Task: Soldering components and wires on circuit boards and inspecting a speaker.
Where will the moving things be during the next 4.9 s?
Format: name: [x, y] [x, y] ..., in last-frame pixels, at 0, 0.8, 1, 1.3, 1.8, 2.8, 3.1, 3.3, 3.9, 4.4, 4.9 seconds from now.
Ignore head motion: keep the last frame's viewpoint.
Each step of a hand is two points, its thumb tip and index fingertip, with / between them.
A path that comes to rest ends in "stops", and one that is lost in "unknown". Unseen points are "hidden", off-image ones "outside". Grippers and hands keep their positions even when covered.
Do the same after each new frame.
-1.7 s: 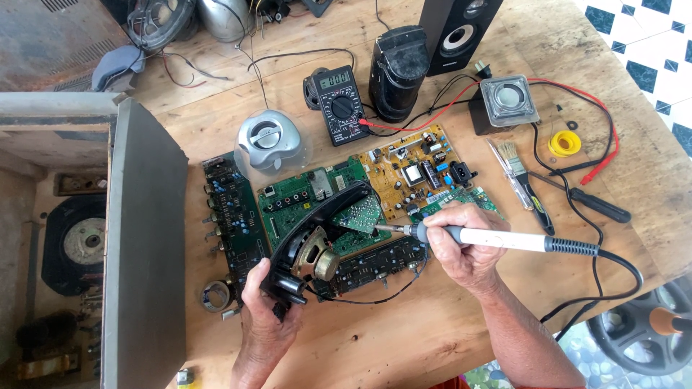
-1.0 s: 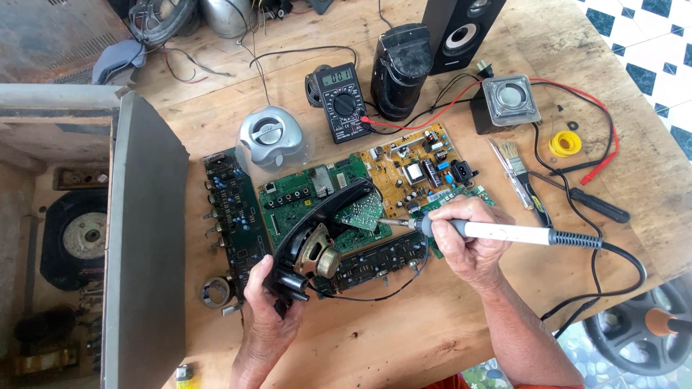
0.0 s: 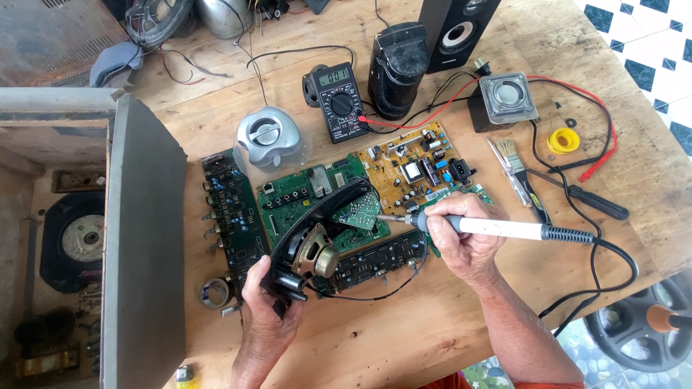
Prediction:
white and grey soldering iron: [488, 227] [479, 227] [479, 226] [476, 224] [472, 224] [461, 227] [457, 228] [463, 227] [490, 224] [486, 225] [480, 225]
right hand: [436, 213]/[434, 210] [430, 215]/[429, 210] [428, 213]/[428, 209] [426, 213]/[427, 208] [423, 212]/[423, 207] [413, 215]/[414, 207] [411, 216]/[411, 208] [417, 213]/[417, 209] [441, 212]/[439, 208] [437, 214]/[435, 209] [433, 214]/[430, 210]

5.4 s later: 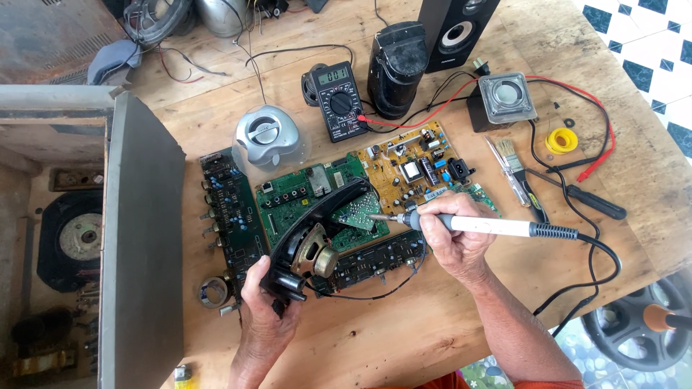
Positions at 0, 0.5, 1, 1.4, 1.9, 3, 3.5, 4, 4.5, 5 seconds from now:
white and grey soldering iron: [475, 225] [481, 222] [485, 222] [480, 222] [483, 219] [490, 218] [486, 219] [481, 219] [475, 220] [468, 220]
right hand: [428, 214]/[426, 209] [433, 210]/[430, 207] [438, 209]/[435, 206] [433, 210]/[430, 207] [437, 207]/[434, 205] [444, 204]/[440, 202] [440, 205]/[437, 203] [434, 206]/[431, 204] [429, 206]/[427, 203] [422, 206]/[421, 204]

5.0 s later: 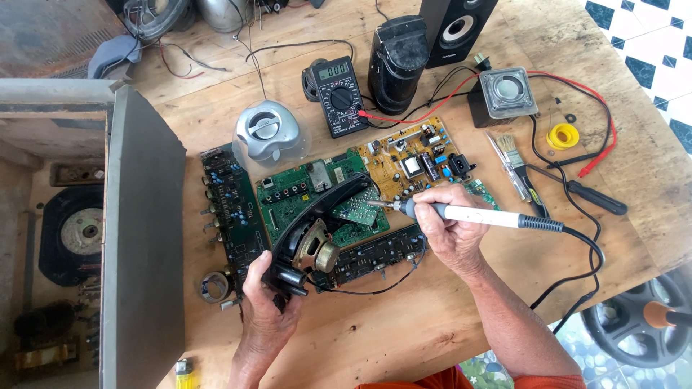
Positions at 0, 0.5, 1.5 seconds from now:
white and grey soldering iron: [468, 214] [465, 215] [454, 216]

